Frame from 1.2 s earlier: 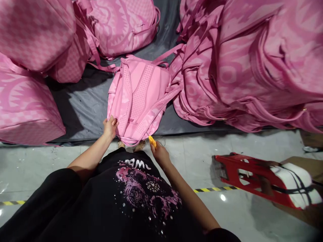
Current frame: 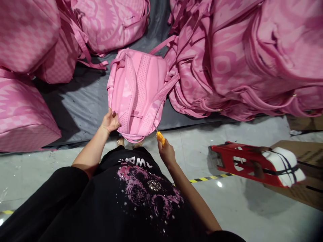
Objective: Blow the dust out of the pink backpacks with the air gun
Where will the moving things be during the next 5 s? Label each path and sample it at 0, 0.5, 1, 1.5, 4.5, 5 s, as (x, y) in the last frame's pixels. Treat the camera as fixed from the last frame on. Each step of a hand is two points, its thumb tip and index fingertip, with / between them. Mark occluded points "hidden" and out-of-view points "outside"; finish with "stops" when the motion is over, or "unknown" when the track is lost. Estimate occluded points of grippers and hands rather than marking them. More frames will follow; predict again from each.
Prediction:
yellow air gun: (160, 138) (153, 159) (145, 149) (149, 150) hidden (162, 137)
pink backpack: (139, 93) (138, 90) (136, 92) (134, 95) (122, 80) (121, 83)
left hand: (110, 106)/(121, 109) (112, 105)/(120, 107) (118, 109)/(123, 112) (131, 129)/(140, 119) (120, 72)/(121, 85) (114, 67)/(119, 80)
right hand: (159, 140)/(160, 141) (153, 163)/(154, 162) (145, 154)/(148, 154) (149, 154)/(151, 154) unknown

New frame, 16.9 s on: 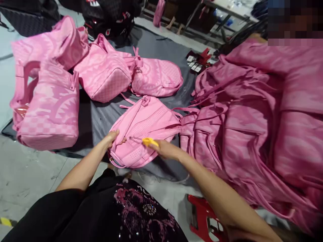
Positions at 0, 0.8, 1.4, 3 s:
yellow air gun: (175, 132) (173, 136) (195, 156) (151, 174)
left hand: (119, 129)/(123, 134) (137, 147)/(136, 136) (141, 151)/(141, 150) unknown

